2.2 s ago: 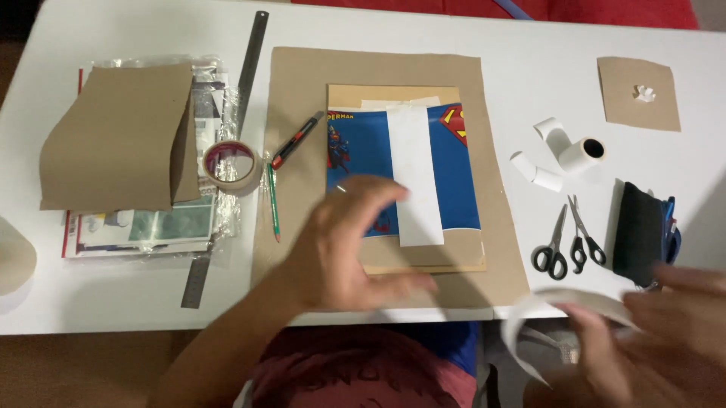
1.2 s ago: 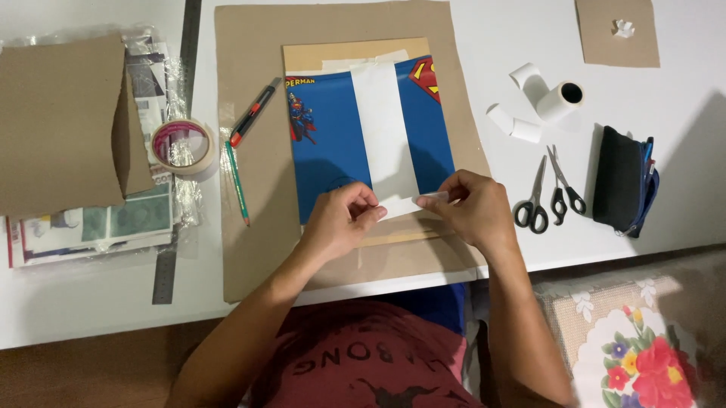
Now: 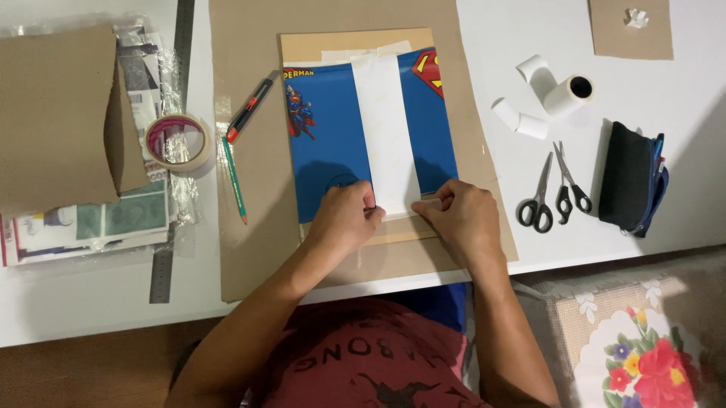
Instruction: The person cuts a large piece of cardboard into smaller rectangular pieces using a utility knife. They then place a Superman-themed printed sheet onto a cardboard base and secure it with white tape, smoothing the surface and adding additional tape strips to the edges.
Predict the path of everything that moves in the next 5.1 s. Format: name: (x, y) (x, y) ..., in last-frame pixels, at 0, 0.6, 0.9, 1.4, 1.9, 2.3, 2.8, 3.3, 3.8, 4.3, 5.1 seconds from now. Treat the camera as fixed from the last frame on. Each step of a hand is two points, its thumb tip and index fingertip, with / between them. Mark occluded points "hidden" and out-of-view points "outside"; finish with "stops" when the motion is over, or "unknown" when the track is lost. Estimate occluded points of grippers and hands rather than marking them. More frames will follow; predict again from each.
torn brown cardboard strip: hidden hidden hidden hidden hidden (390, 255) (390, 255) (390, 255) (390, 255) (335, 297) (215, 71)
left hand: (378, 212)/(373, 209) (376, 212)/(368, 211) (377, 215)/(364, 212) (361, 223)/(342, 218) (361, 221)/(341, 215) (339, 220)/(324, 216) (148, 172)/(124, 184) (317, 261)/(307, 235) (338, 272)/(329, 268) (312, 376)/(301, 374) (116, 77)/(102, 79)
right hand: (419, 210)/(436, 205) (420, 209)/(438, 204) (426, 208)/(455, 202) (434, 211)/(458, 204) (377, 243)/(387, 215) (405, 233)/(423, 209) (461, 215)/(468, 210) (460, 241)/(473, 233) (441, 227)/(456, 216) (434, 229)/(455, 216) (358, 61)/(358, 48)

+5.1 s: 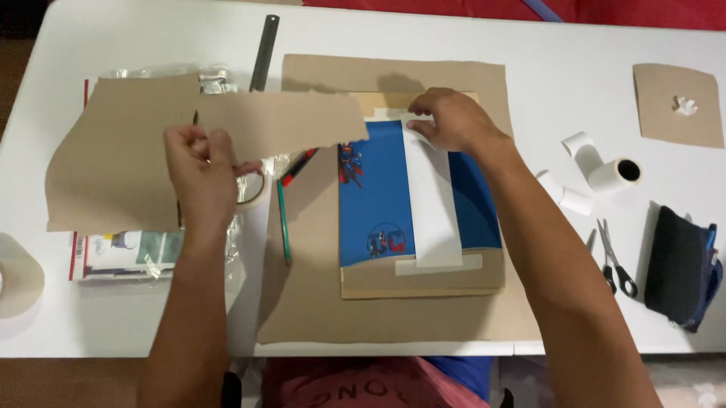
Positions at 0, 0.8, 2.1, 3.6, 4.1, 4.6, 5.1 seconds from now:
torn brown cardboard strip: (284, 122) (273, 163) stops
short masking tape strip: (399, 114) hidden (402, 114) (409, 116) (404, 120) (409, 112) (426, 106)
left hand: (209, 131)/(197, 132) (333, 161)/(320, 134) (386, 143)/(372, 129) (386, 146)/(379, 117) (384, 146)/(379, 115) (385, 146)/(380, 116) (386, 148)/(381, 120)
right hand: (414, 126)/(415, 115) (377, 120)/(384, 119) (397, 108)/(391, 109) (421, 114)/(413, 106) (406, 119)/(401, 114) (416, 111)/(412, 113) (431, 105)/(427, 102)

